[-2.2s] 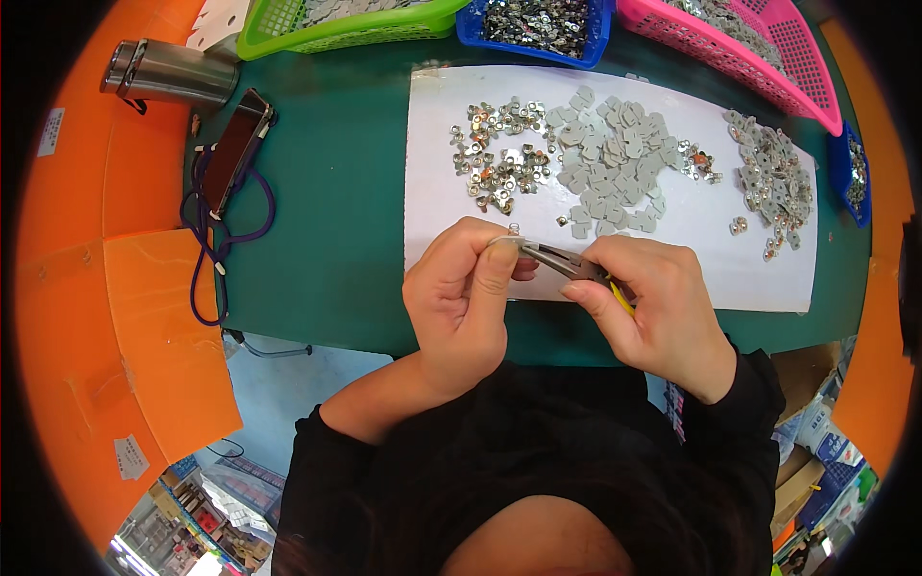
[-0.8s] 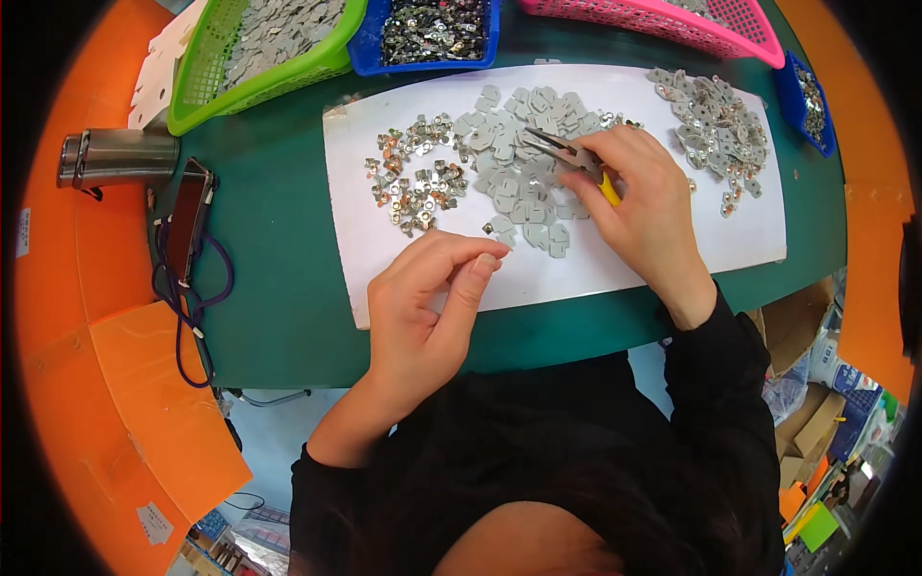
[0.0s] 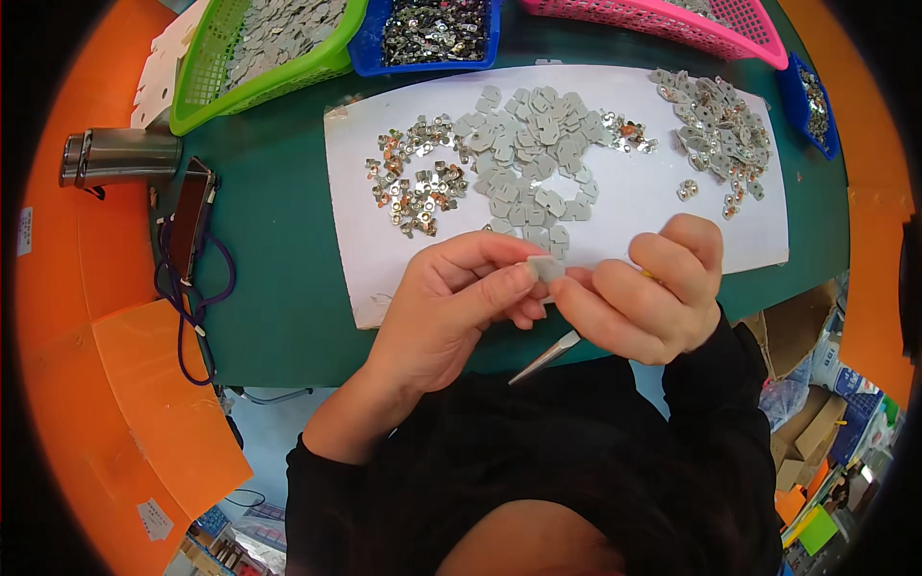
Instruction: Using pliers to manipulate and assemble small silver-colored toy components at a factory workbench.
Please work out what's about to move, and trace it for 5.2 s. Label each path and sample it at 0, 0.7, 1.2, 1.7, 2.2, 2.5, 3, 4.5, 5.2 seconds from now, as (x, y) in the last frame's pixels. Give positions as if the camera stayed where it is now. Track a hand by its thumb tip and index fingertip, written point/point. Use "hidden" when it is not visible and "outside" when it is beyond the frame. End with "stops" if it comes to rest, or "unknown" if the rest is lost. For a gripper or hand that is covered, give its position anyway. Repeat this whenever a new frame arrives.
yellow-handled needle-nose pliers: (571, 338) (644, 138) (628, 139) (579, 203) (578, 197) (585, 205) (574, 252) (547, 266) (544, 306)
small gray plate: (546, 268) (501, 245) (492, 233) (497, 226) (497, 227) (525, 241) (507, 285) (475, 274) (477, 298)
small silver metal clip: hidden hidden hidden (530, 226) (516, 222) (524, 230) (509, 276) (480, 279) (486, 286)
left hand: (510, 259)/(535, 246) (479, 240)/(496, 224) (481, 245)/(481, 219) (497, 245)/(475, 195) (480, 237)/(470, 194) (507, 268)/(489, 218) (501, 286)/(505, 259) (459, 273)/(468, 262) (476, 292)/(470, 297)
right hand: (580, 271)/(567, 287) (633, 145)/(643, 127) (620, 149)/(635, 135) (540, 220)/(557, 220) (520, 220)/(539, 220) (524, 229)/(534, 222) (518, 281)/(526, 267) (545, 284)/(565, 249) (540, 295)/(564, 353)

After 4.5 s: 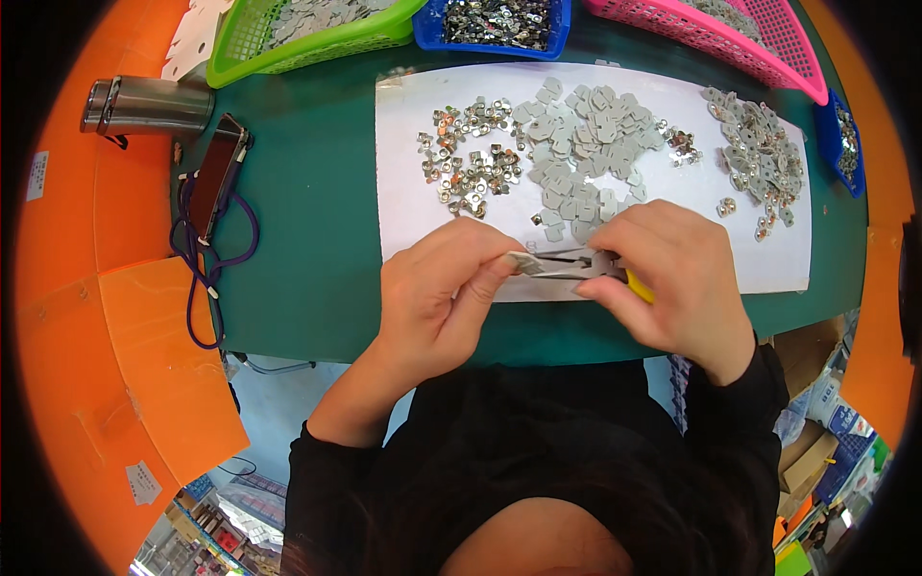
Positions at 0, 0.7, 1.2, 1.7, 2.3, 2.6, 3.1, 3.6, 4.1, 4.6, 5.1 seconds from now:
yellow-handled needle-nose pliers: (595, 264) (590, 303) (594, 267) (603, 280) (586, 300) (571, 270) (482, 235) (472, 237) (503, 228) (562, 198) (560, 203)
small gray plate: (524, 262) (525, 287) (515, 257) (529, 275) (532, 305) (445, 279) (389, 215) (362, 224) (386, 228) (457, 229) (462, 232)
small silver metal clip: (529, 268) (535, 276) (520, 245) (537, 272) (476, 241) (444, 226) (393, 202) (363, 210) (388, 216) hidden hidden
left hand: (508, 259)/(519, 249) (524, 280)/(518, 284) (491, 239)/(496, 259) (519, 269)/(515, 274) (511, 301)/(509, 304) (456, 293)/(447, 290) (355, 207)/(387, 220) (321, 217)/(361, 233) (350, 219)/(389, 236) (421, 210)/(472, 224) (427, 213)/(478, 227)
right hand: (591, 281)/(615, 249) (591, 291)/(601, 353) (601, 283)/(604, 285) (609, 295)/(625, 275) (596, 315)/(621, 290) (572, 303)/(572, 264) (523, 231)/(498, 211) (507, 240)/(478, 217) (522, 230)/(507, 211) (534, 209)/(540, 202) (532, 216)/(539, 205)

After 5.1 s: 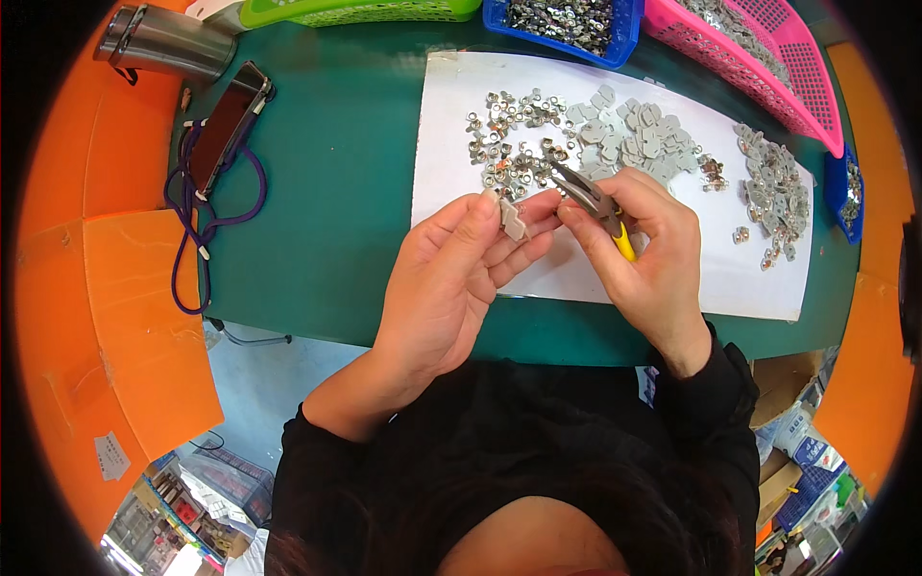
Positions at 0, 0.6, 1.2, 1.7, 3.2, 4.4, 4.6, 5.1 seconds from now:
yellow-handled needle-nose pliers: (602, 206) (615, 188) (617, 230) (608, 245) (623, 263) (614, 301) (606, 303) (609, 274)
small gray plate: (511, 219) (536, 213) (569, 250) (560, 270) (533, 274) (549, 285) (544, 288) (540, 256)
small silver metal clip: hidden (554, 196) (582, 261) (576, 281) (545, 263) (551, 272) (549, 275) (544, 243)
left hand: (478, 194)/(527, 216) (506, 184)/(544, 196) (540, 213)/(562, 247) (551, 245)/(555, 277) (542, 264)/(550, 241) (545, 271)/(549, 269) (543, 280)/(545, 277) (527, 250)/(535, 249)
right hand: (573, 214)/(581, 205) (605, 194)/(615, 177) (587, 260)/(592, 254) (587, 295)/(590, 282) (619, 264)/(635, 211) (620, 284)/(625, 341) (615, 301)/(624, 337) (618, 290)/(627, 277)

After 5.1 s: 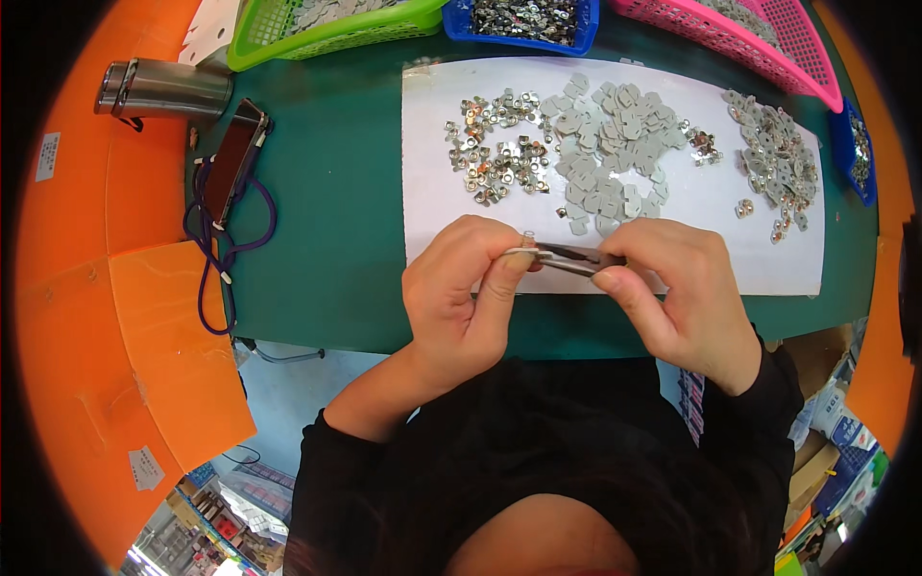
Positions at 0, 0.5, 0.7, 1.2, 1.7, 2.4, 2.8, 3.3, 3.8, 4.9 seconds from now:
yellow-handled needle-nose pliers: (599, 264) (597, 259) (621, 242) (784, 194) (677, 187) (646, 259) (737, 165) (675, 222) (644, 249) (626, 251)
small gray plate: (524, 252) (522, 242) (560, 229) hidden hidden hidden hidden hidden hidden hidden
small silver metal clip: (527, 239) (528, 230) (567, 224) hidden hidden hidden hidden hidden hidden hidden
small gray plate: hidden hidden hidden hidden hidden (605, 244) (562, 243) (601, 254) (594, 267) (570, 245)
small silver metal clip: hidden hidden hidden hidden hidden hidden hidden hidden (600, 264) (573, 235)
left hand: (509, 247)/(520, 246) (524, 244)/(531, 249) (528, 241)/(541, 218) (536, 241)/(555, 223) (540, 249)/(557, 235) (594, 237)/(611, 212) (556, 236)/(558, 198) (587, 253)/(584, 214) (581, 270)/(589, 233) (547, 246)/(553, 225)
right hand: (609, 278)/(619, 264) (601, 273)/(619, 262) (645, 246)/(659, 235) (765, 193)/(776, 188) (663, 198)/(680, 177) (627, 262)/(634, 244) (715, 172)/(727, 160) (659, 223)/(667, 198) (630, 272)/(627, 238) (607, 273)/(625, 239)

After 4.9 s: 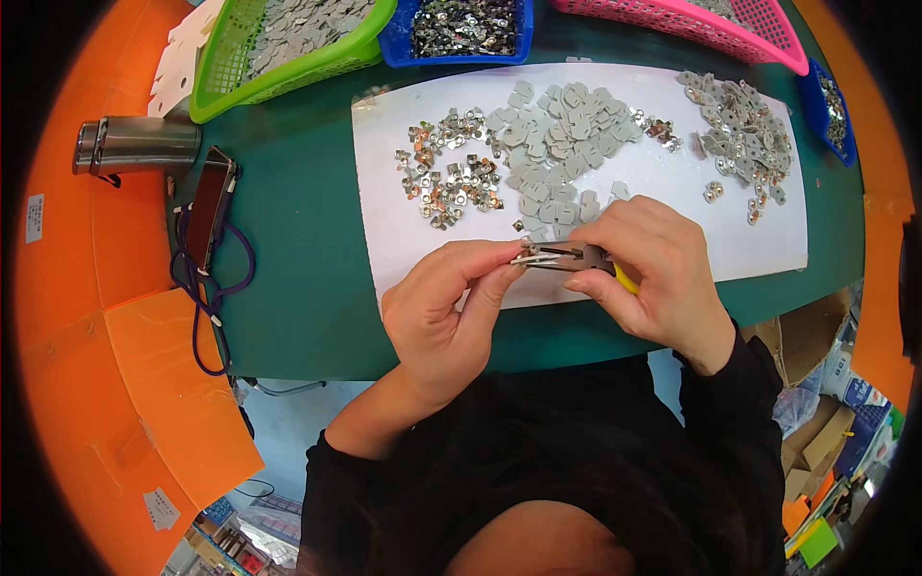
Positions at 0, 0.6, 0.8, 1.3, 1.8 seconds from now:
yellow-handled needle-nose pliers: (588, 256) (588, 287) (572, 302) (570, 299) (571, 320)
small gray plate: (527, 259) (491, 275) (510, 288) (511, 291) (514, 319)
small silver metal clip: (529, 249) (498, 262) (517, 277) (515, 278) (521, 313)
left hand: (505, 263)/(506, 242) (469, 255)/(471, 261) (490, 273)/(489, 273) (499, 279)/(492, 280) (508, 306)/(499, 301)
right hand: (570, 282)/(585, 244) (585, 301)/(593, 314) (582, 303)/(594, 347) (575, 292)/(596, 347) (578, 323)/(593, 361)

